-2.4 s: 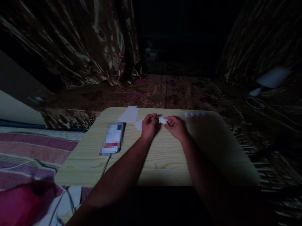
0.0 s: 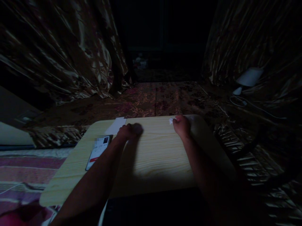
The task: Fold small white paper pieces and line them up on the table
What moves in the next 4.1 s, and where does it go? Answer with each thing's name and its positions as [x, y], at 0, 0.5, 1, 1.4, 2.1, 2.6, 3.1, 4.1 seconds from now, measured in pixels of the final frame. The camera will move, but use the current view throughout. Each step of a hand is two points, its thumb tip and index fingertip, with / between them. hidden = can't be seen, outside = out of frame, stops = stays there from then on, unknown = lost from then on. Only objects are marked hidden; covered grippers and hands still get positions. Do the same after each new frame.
white rectangular paper slip: [138, 128] [135, 130] [135, 129] [133, 134] [128, 135] [128, 135] [131, 135] [145, 141]
stack of white paper strips: [116, 126] [116, 126] [116, 126] [116, 126] [115, 122] [109, 123] [107, 128] [107, 128]
left hand: [136, 136]/[132, 130] [137, 135]/[131, 131] [137, 135]/[134, 131] [139, 133]/[138, 133] [117, 125]/[113, 120] [113, 128]/[108, 125] unknown
right hand: [175, 119]/[176, 118] [165, 125]/[165, 124] [158, 129]/[158, 127] [143, 130]/[144, 127] [143, 129]/[145, 130] [144, 129]/[145, 130] [146, 129]/[148, 130] [152, 131]/[154, 132]

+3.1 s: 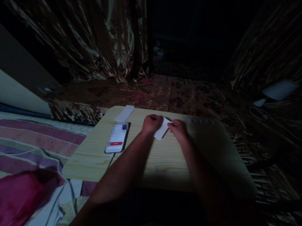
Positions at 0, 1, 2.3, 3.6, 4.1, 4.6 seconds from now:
white rectangular paper slip: [162, 128] [172, 133] [169, 135] [167, 136] stops
right hand: [168, 123]/[169, 125] [173, 127]/[174, 128] [175, 126]/[170, 126] [167, 134]/[167, 131] stops

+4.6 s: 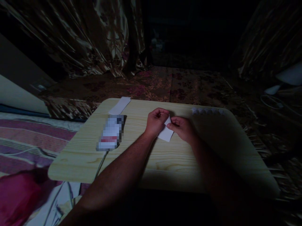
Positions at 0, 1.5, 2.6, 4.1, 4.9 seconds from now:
white rectangular paper slip: [167, 129] [173, 119] [173, 119] [174, 121] [174, 121]
left hand: [168, 113]/[168, 113] [175, 119]/[173, 112] [173, 117]/[172, 114] [174, 119]/[173, 116] [174, 119]/[173, 115]
right hand: [167, 125]/[167, 123] [176, 117]/[175, 115] [174, 117]/[175, 115] [179, 114]/[180, 117] [184, 112]/[182, 115]

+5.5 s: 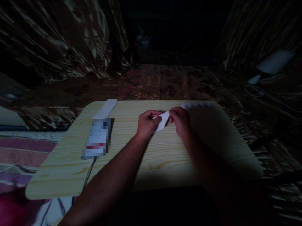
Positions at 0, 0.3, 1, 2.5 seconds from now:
right hand: [170, 110]/[170, 113] [170, 111]/[171, 114] [167, 112]/[168, 115] [161, 117]/[162, 121]

